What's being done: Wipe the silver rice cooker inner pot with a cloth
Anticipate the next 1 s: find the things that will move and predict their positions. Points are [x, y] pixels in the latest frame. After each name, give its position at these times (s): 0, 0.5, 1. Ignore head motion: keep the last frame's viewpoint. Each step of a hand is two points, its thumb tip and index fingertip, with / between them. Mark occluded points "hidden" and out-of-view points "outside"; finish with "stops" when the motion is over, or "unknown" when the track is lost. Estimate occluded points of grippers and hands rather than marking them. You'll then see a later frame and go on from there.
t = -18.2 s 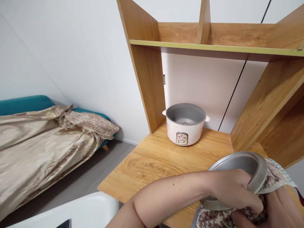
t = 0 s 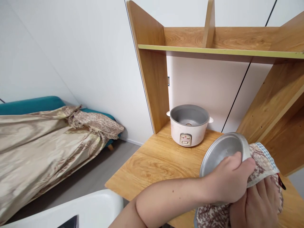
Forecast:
silver inner pot: [225, 165] [228, 169] [231, 172]
brown floral patterned cloth: [257, 177] [259, 179] [267, 175]
right hand: [239, 186]/[243, 162] [243, 185]/[241, 171] [258, 180]/[249, 166]

